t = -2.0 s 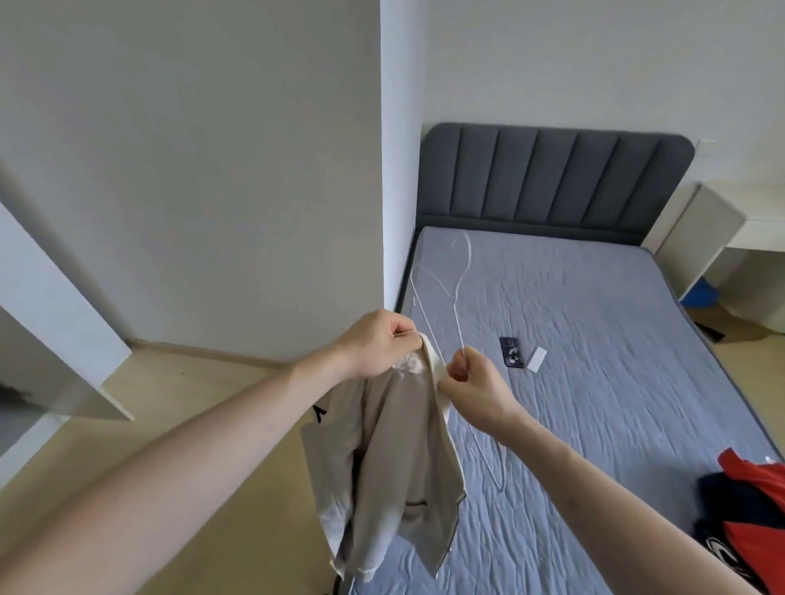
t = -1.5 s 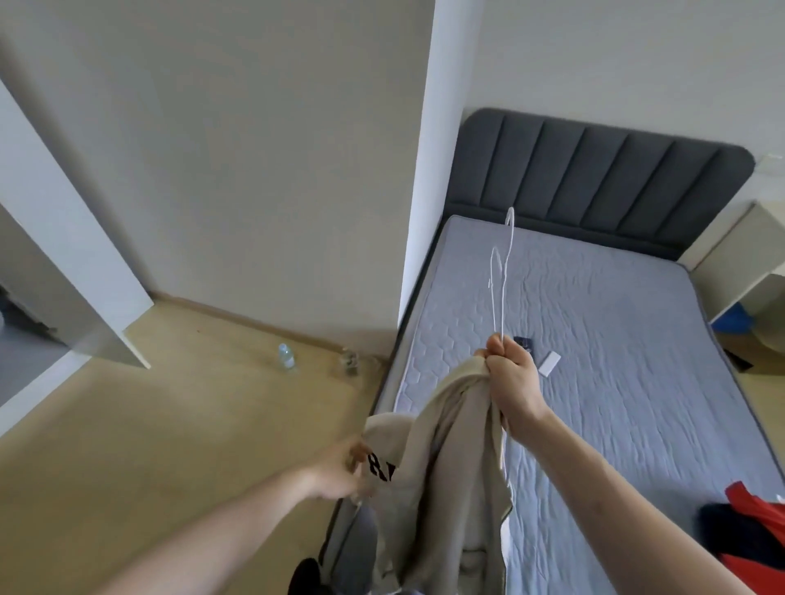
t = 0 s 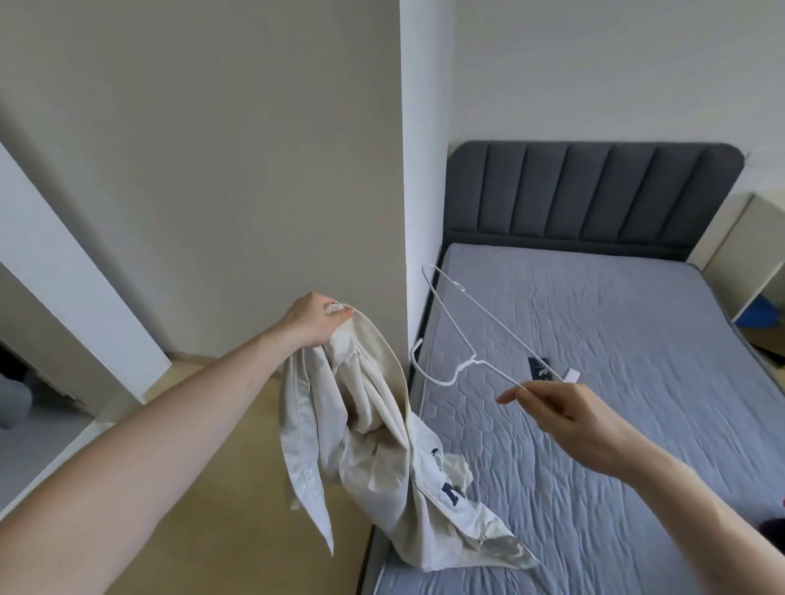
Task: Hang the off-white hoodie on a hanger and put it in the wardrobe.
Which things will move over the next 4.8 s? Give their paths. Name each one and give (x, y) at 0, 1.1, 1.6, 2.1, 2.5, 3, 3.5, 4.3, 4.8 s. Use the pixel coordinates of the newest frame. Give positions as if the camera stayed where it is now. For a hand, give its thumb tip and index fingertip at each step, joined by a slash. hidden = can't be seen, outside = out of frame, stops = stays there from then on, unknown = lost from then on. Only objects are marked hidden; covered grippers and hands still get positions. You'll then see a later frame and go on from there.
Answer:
off-white hoodie with black lettering: (374, 442) (393, 434) (421, 430) (462, 397) (467, 408) (431, 392) (398, 393) (427, 378) (431, 344)
white wire hanger: (481, 358) (484, 367) (482, 368) (529, 349) (547, 359) (526, 311) (435, 289) (390, 256) (418, 192)
left hand: (351, 310)/(323, 324) (368, 286)/(338, 299) (425, 289)/(410, 318) (433, 318)/(458, 285) (477, 308)/(453, 312) (443, 267)/(413, 277) (362, 258)/(322, 264) (349, 279)/(314, 306) (368, 238)/(343, 275)
right hand: (523, 390)/(499, 395) (512, 397)/(493, 402) (478, 388)/(504, 430) (505, 372)/(531, 421) (526, 395)/(531, 427) (468, 464)/(490, 438) (548, 381)/(539, 382) (610, 255)/(568, 246) (435, 394)/(417, 389)

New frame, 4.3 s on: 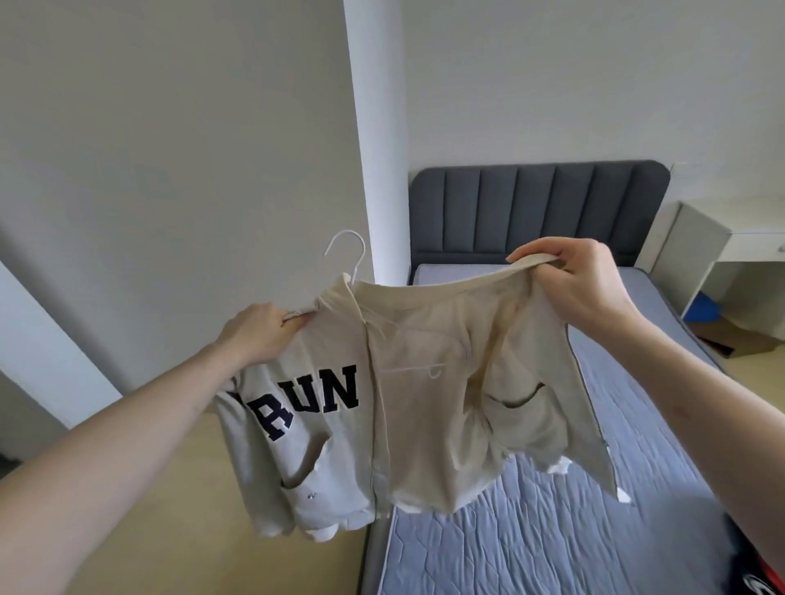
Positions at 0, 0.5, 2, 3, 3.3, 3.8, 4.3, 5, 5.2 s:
off-white hoodie with black lettering: (399, 399) (399, 366) outside outside outside outside outside outside outside
white wire hanger: (356, 285) (376, 224) outside outside outside outside outside outside outside
left hand: (318, 310)/(284, 339) (332, 270)/(311, 307) outside outside outside outside outside outside outside
right hand: (549, 271)/(513, 266) (407, 414)/(391, 411) outside/(1, 418) outside outside outside outside outside outside

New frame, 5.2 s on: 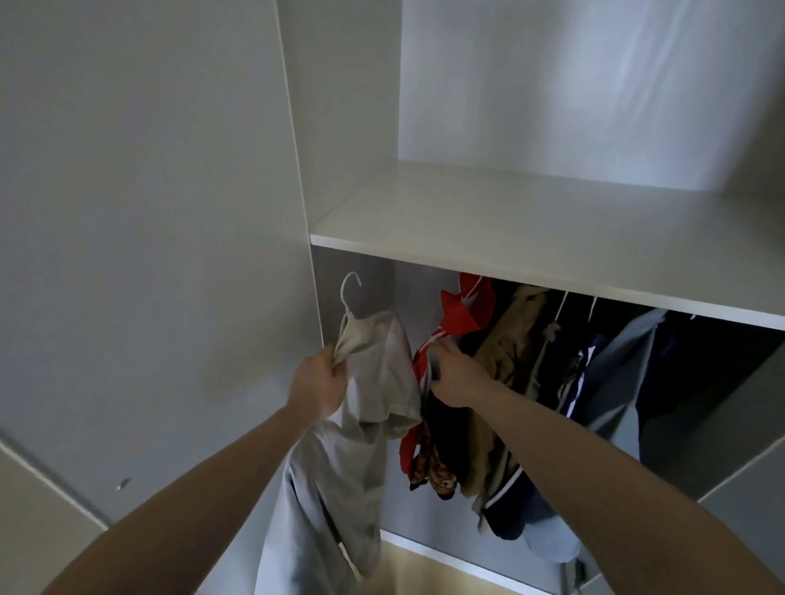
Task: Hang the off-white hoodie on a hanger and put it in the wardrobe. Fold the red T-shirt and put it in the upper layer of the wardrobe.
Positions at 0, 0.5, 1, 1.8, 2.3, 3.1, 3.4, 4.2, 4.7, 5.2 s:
off-white hoodie with black lettering: (350, 448) (355, 413) (377, 396) (390, 394) (391, 395) (410, 355) (410, 355) hidden hidden hidden
white wire hanger: (347, 309) (376, 300) hidden hidden hidden hidden hidden hidden hidden hidden
left hand: (338, 359)/(339, 362) (362, 342)/(365, 341) (405, 307)/(405, 307) (428, 283)/(429, 288) (428, 288)/(429, 293) (435, 372)/(443, 360) (449, 453)/(460, 434) outside unknown
right hand: (432, 380)/(435, 341) (447, 366)/(445, 376) (464, 363)/(456, 356) (460, 366)/(454, 360) (459, 368)/(451, 361) (488, 441)/(489, 417) (537, 506)/(549, 479) unknown

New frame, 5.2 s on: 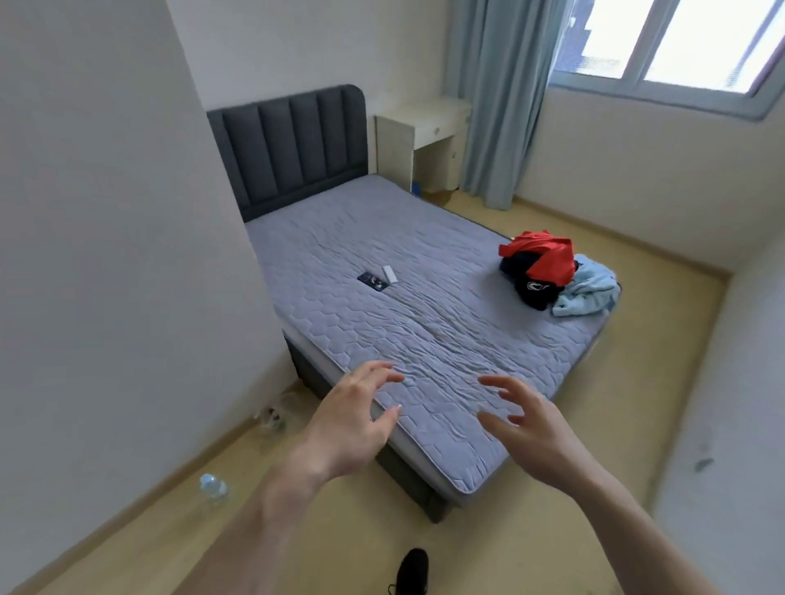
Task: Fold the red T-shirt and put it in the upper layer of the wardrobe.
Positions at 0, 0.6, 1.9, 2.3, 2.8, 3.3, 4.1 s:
red polo T-shirt: (545, 254) (545, 254) (545, 254) (545, 254) (545, 254) (558, 238) (540, 269)
left hand: (401, 405)/(405, 377) (521, 287)/(524, 273) (577, 231)/(574, 228) (577, 238)/(573, 238) (559, 264)/(562, 265) (562, 254)/(566, 250) (526, 232)/(522, 230)
right hand: (479, 411)/(477, 381) (590, 319)/(593, 300) (637, 231)/(631, 225) (627, 228)/(621, 224) (600, 245)/(593, 241) (594, 249)/(586, 242) (548, 235)/(552, 235)

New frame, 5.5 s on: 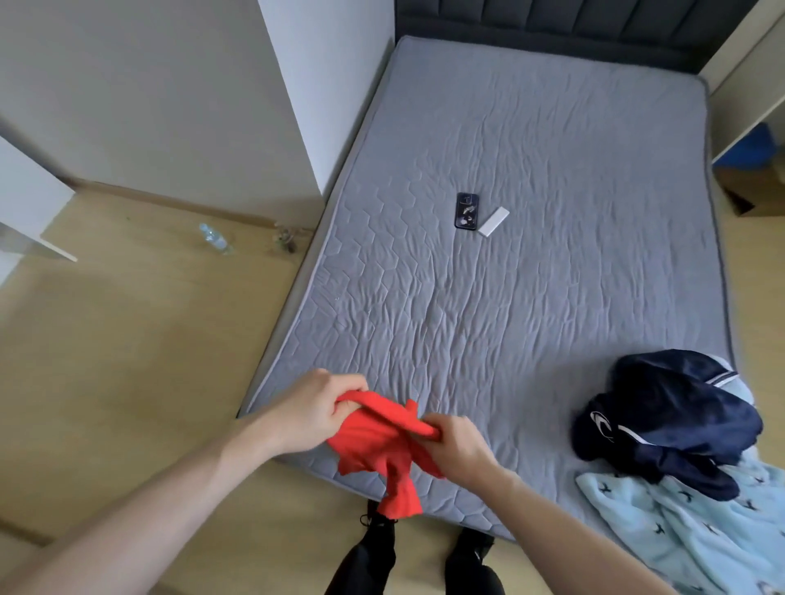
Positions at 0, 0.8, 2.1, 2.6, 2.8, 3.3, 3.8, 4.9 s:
red polo T-shirt: (383, 444) (448, 213) (432, 406) (400, 384) (387, 390) (389, 393) (398, 366) (420, 373)
left hand: (358, 401)/(365, 400) (308, 174)/(310, 162) (440, 344)/(418, 319) (350, 328)/(352, 330) (304, 352)/(303, 349) (334, 355)/(323, 353) (330, 304)/(334, 306) (331, 326)/(323, 320)
right hand: (413, 434)/(418, 446) (574, 221)/(597, 219) (462, 389)/(485, 378) (417, 394)/(417, 385) (418, 374)/(424, 370) (406, 339)/(409, 343) (444, 333)/(463, 338) (571, 368)/(575, 373)

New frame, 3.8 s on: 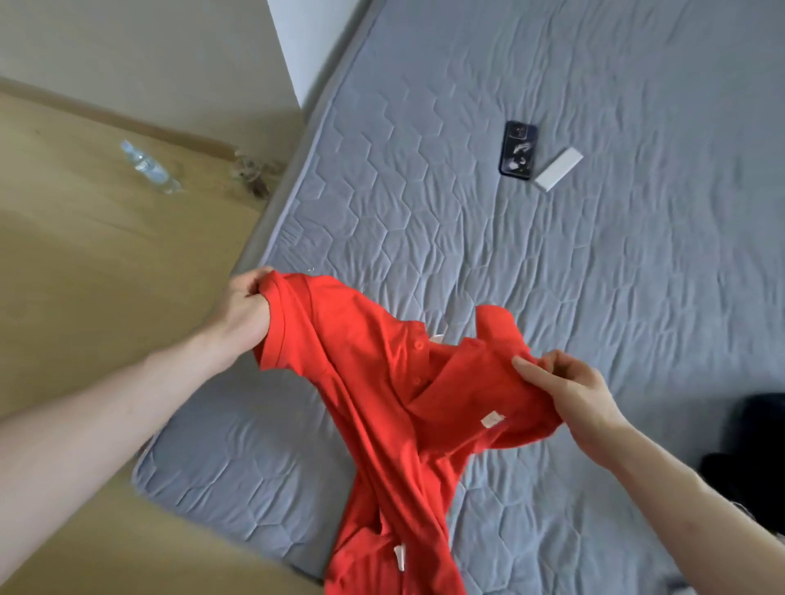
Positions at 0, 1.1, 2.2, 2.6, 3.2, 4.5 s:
red polo T-shirt: (405, 405) (481, 497) (454, 380) (450, 428) (442, 436) (483, 430)
left hand: (283, 284)/(290, 290) (252, 356)/(213, 351) (330, 448)/(326, 445) (328, 508)/(320, 515) (318, 563)/(307, 553) (455, 323)/(455, 287)
right hand: (506, 365)/(541, 376) outside (515, 491)/(516, 496) (532, 560)/(545, 582) outside (552, 435)/(560, 413)

